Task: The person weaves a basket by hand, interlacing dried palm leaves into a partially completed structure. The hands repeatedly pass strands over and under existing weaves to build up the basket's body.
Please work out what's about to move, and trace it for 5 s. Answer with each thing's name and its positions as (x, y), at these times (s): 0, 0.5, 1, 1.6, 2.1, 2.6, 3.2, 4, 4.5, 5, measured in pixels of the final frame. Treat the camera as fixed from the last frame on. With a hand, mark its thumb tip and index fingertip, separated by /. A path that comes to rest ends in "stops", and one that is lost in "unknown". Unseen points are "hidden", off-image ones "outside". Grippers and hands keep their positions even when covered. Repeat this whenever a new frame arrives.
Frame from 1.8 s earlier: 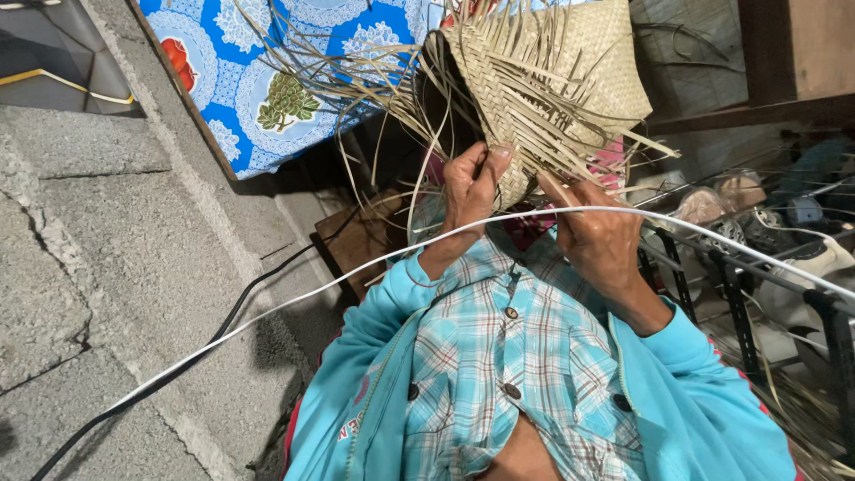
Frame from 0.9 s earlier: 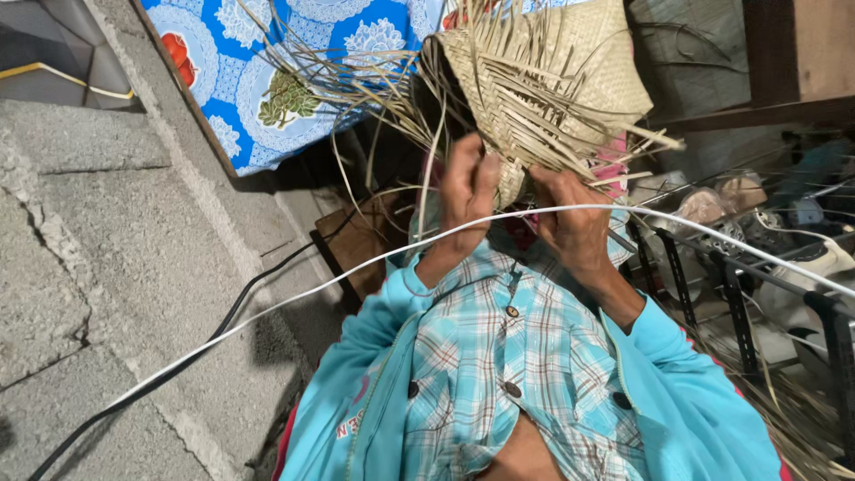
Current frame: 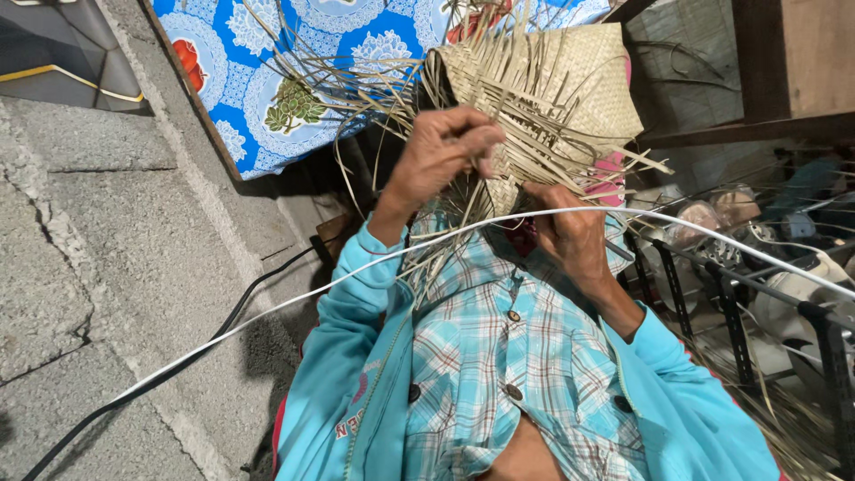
left hand: (494, 134)/(501, 136) (492, 171)/(489, 165) (431, 148)/(429, 143) (494, 177)/(489, 177) (489, 176)/(486, 180) (495, 175)/(491, 172) (493, 175)/(484, 165) (504, 207)/(478, 178) (506, 172)/(504, 164) (504, 163)/(501, 160)
right hand: (541, 207)/(531, 187) (540, 205)/(533, 186) (529, 204)/(528, 188) (532, 194)/(527, 182) (526, 193)/(525, 188) (529, 190)/(526, 187) (542, 203)/(524, 176) (545, 203)/(527, 177) (555, 217)/(531, 184) (623, 267)/(602, 228)

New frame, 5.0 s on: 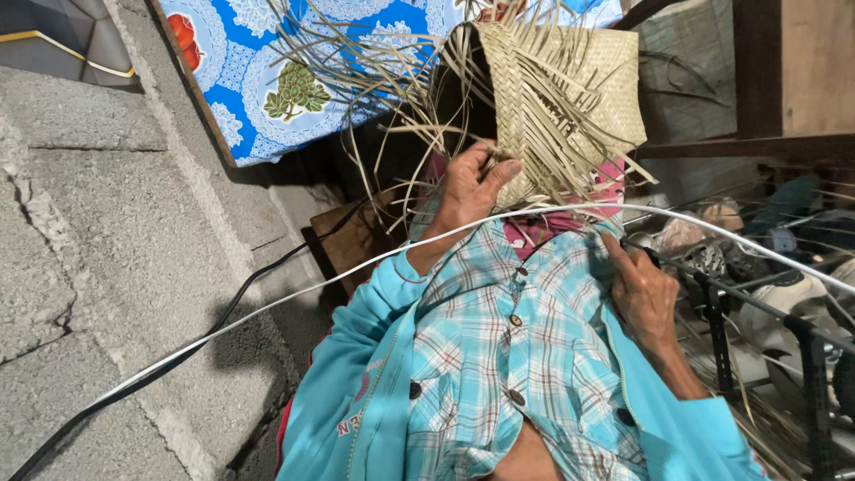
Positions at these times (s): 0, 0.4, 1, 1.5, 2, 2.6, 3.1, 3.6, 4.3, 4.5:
thin metal weaving tool: hidden (784, 203) (688, 232) (612, 255) (614, 252) (615, 256) hidden hidden hidden hidden
left hand: (518, 165)/(514, 161) (513, 158)/(513, 158) (525, 158)/(521, 162) (521, 157)/(523, 152) (520, 166)/(520, 145) (528, 165)/(526, 163) (517, 179)/(509, 171) (513, 179)/(511, 175) (521, 176)/(493, 139) (532, 201)/(519, 168)
right hand: (626, 274)/(608, 235) (750, 226)/(761, 201) (564, 217)/(550, 178) (560, 209)/(547, 176) (554, 192)/(553, 180) (551, 194)/(552, 181) (545, 195)/(545, 186) (545, 194)/(546, 188) (560, 207)/(546, 180) (560, 213)/(545, 179)

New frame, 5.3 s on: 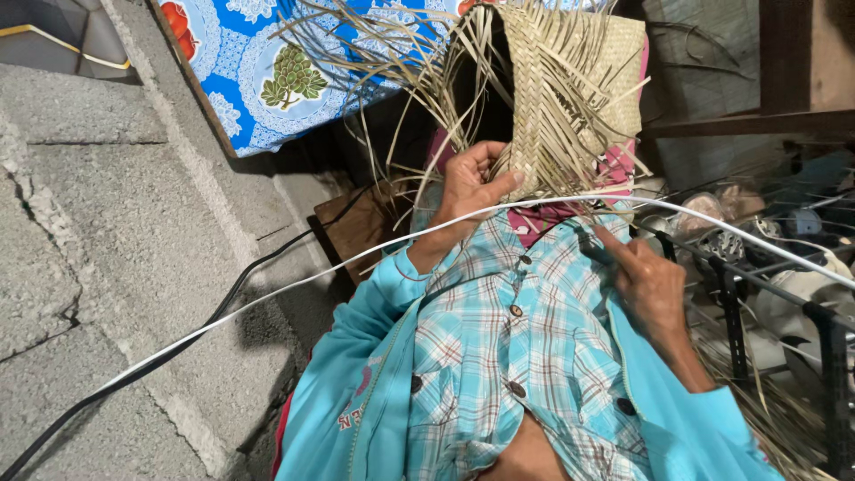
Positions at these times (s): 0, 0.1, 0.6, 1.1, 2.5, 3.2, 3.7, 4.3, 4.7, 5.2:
left hand: (519, 175)/(522, 155) (518, 173)/(521, 160) (519, 154)/(524, 163) (528, 152)/(525, 170) (510, 172)/(523, 161) (470, 154)/(473, 152) (510, 168)/(504, 166) (513, 163)/(513, 157) (518, 172)/(506, 147) (525, 175)/(526, 185)
right hand: (619, 263)/(601, 230) (642, 258)/(629, 230) (572, 211)/(550, 170) (571, 210)/(546, 166) (553, 188)/(547, 167) (554, 190)/(540, 171) (543, 191)/(534, 171) (547, 188)/(540, 173) (559, 204)/(542, 170) (572, 228)/(544, 183)

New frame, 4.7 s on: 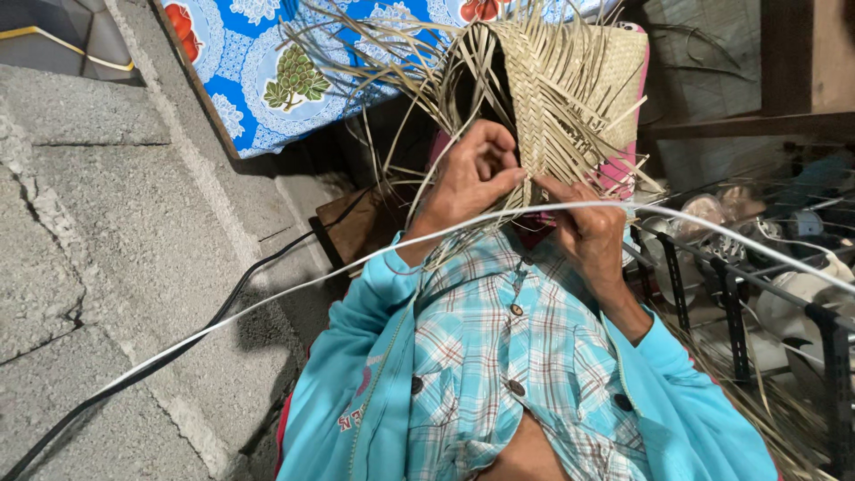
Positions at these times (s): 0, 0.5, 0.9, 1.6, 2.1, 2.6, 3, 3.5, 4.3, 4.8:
left hand: (519, 177)/(506, 152) (526, 179)/(527, 189) (536, 185)/(540, 191) (551, 198)/(547, 157) (535, 166)/(537, 177) (533, 171)/(534, 178) (523, 166)/(521, 161) (502, 178)/(508, 172) (524, 185)/(516, 183) (529, 180)/(518, 177)
right hand: (559, 208)/(543, 175) (572, 232)/(544, 187) (576, 232)/(543, 192) (683, 259)/(668, 218) (590, 228)/(569, 191) (573, 231)/(553, 186) (554, 201)/(554, 185) (563, 205)/(552, 181) (553, 196)/(548, 189) (557, 196)/(551, 185)

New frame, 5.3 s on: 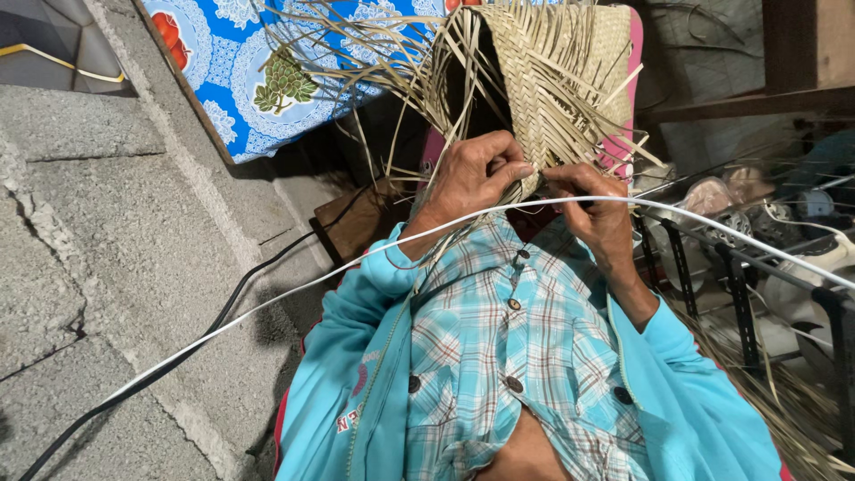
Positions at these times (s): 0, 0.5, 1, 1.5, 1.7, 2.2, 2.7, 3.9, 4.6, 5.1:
thin metal weaving tool: hidden hidden hidden hidden hidden hidden hidden hidden (668, 157) (674, 139)
left hand: (530, 170)/(514, 165) (523, 176)/(499, 137) (529, 179)/(523, 177) (523, 173)/(512, 175) (524, 172)/(511, 176) (523, 167)/(519, 162) (505, 152)/(501, 156) (514, 170)/(518, 172) stops
right hand: (560, 186)/(547, 174) (563, 199)/(546, 170) (568, 212)/(542, 175) (612, 246)/(582, 204) (610, 253)/(581, 211) (595, 205)/(592, 184) (529, 183)/(536, 171) (547, 163)/(540, 172) (528, 172)/(562, 174) (525, 174)/(567, 162)

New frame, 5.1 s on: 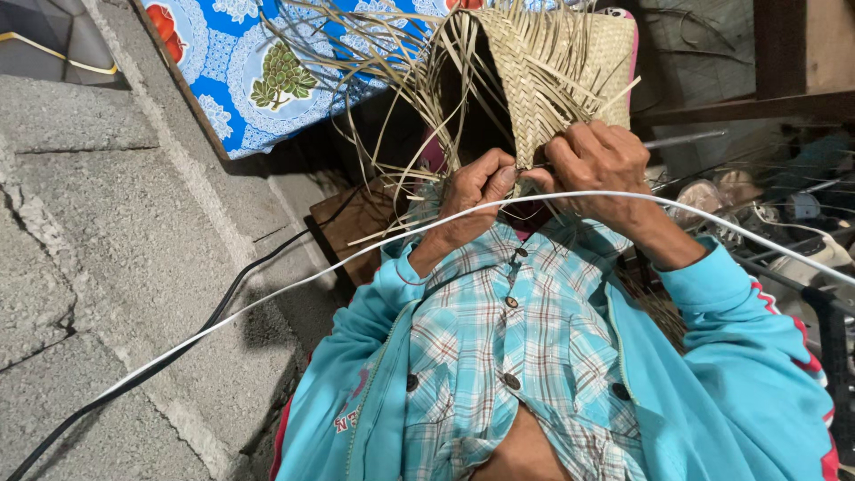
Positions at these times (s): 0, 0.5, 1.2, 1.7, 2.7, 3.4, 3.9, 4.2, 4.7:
thin metal weaving tool: (671, 140) hidden hidden hidden (589, 168) (586, 172) (596, 165) (603, 161) hidden
left hand: (514, 170)/(515, 176) (516, 167)/(517, 172) (519, 169)/(515, 146) (476, 161)/(478, 147) (471, 164)/(467, 153) (467, 164)/(467, 154) (484, 174)/(479, 163) (499, 175)/(491, 166) (514, 181)/(506, 165)
right hand: (522, 175)/(565, 163) (534, 176)/(534, 157) (542, 164)/(554, 144) (533, 155)/(513, 125) (504, 150)/(499, 134) (504, 165)/(497, 148) (504, 170)/(520, 163) (512, 182)/(507, 162) (521, 168)/(527, 167)

